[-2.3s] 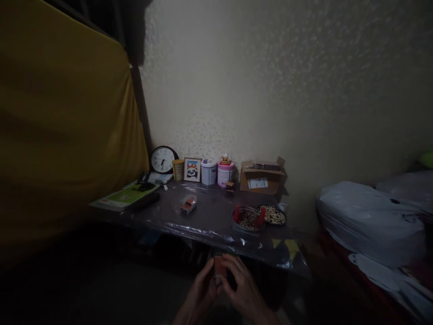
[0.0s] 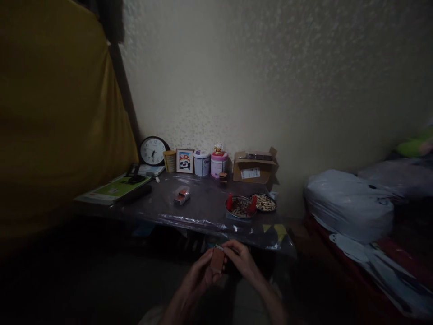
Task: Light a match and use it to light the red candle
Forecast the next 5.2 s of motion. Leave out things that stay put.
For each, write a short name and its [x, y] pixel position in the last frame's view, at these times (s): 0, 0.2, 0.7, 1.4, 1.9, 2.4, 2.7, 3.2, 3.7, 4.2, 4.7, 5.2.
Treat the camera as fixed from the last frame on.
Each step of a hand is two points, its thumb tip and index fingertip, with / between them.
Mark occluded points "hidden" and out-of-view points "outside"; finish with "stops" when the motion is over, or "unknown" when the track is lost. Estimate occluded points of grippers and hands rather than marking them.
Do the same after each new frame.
left hand: [213, 254]/[219, 251] [215, 256]/[222, 252] [213, 256]/[222, 250] [216, 258]/[222, 251] [215, 258]/[223, 251] [216, 258]/[223, 252] [216, 259]/[224, 253] [215, 259]/[222, 252] [216, 258]/[223, 251] [213, 257]/[221, 248] [211, 252]/[217, 243] [208, 249]/[214, 243]
right hand: [224, 247]/[223, 250] [223, 248]/[224, 253] [226, 247]/[225, 251] [228, 256]/[224, 259] [228, 257]/[225, 261] [227, 257]/[226, 262] [227, 257]/[227, 263] [228, 257]/[227, 262] [229, 255]/[228, 260] [230, 249]/[224, 251] [232, 242]/[234, 246] [227, 243]/[229, 245]

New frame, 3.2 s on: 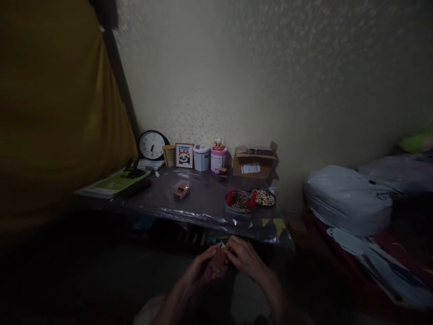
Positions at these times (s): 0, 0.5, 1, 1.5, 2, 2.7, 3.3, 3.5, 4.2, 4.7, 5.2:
small reddish-brown matchbox: [219, 259] [219, 258] [218, 254] [216, 250] [212, 246] [210, 242] [213, 241] [214, 241] [217, 242] stops
wooden matchstick: hidden hidden [226, 242] [227, 237] [223, 238] [218, 244] hidden hidden hidden [228, 235] [230, 232]
left hand: [215, 251]/[222, 245] [215, 250]/[222, 244] [213, 250]/[220, 241] [211, 245]/[217, 236] [208, 242]/[213, 236] [206, 238]/[210, 234] [206, 237]/[210, 231] [211, 242]/[212, 233] [215, 245]/[214, 239] stops
right hand: [227, 250]/[226, 254] [228, 248]/[227, 252] [229, 242]/[224, 244] [231, 236]/[234, 240] [226, 236]/[228, 238] [218, 249]/[217, 253] [222, 245]/[221, 250] [223, 243]/[224, 248] [225, 243]/[225, 248] [230, 235]/[231, 234] [237, 229]/[234, 231]

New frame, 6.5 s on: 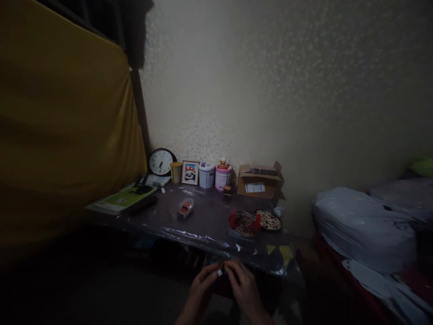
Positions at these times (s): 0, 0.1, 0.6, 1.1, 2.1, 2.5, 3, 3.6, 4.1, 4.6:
small reddish-brown matchbox: [219, 272] [219, 272] [219, 270] [219, 270] [221, 264] [221, 263] [215, 264] [191, 269] stops
wooden matchstick: hidden hidden hidden hidden [229, 264] [234, 261] [245, 249] [249, 242] [247, 239] [245, 234]
left hand: [215, 273]/[218, 266] [214, 274]/[218, 266] [215, 271]/[218, 266] [215, 270]/[217, 265] [217, 265]/[221, 263] [216, 262]/[221, 260] [211, 264]/[215, 260] [185, 271]/[189, 268] stops
right hand: [228, 269]/[223, 268] [228, 269]/[224, 269] [229, 268]/[224, 268] [230, 269]/[224, 269] [237, 264]/[232, 266] [241, 268]/[235, 264] [252, 252]/[249, 255] [256, 245]/[253, 246] [253, 241]/[250, 242] [251, 235]/[249, 235]

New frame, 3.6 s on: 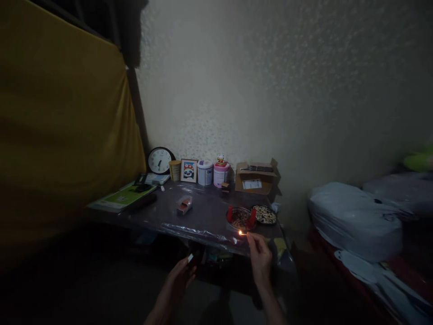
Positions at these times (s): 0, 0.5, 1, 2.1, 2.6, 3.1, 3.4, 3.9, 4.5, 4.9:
wooden matchstick: [244, 234] [241, 232] [240, 227] [237, 216] [239, 210] [236, 205] stops
left hand: [184, 262]/[188, 259] [183, 265]/[187, 262] [184, 265]/[187, 261] [182, 267]/[186, 260] [180, 270]/[183, 262] [181, 265]/[186, 260] [183, 262]/[192, 258] stops
right hand: [250, 237]/[248, 238] [247, 233]/[245, 234] [246, 228]/[245, 228] [242, 220]/[243, 219] [244, 213]/[243, 214] [241, 208]/[240, 209] [240, 207]/[239, 209] stops

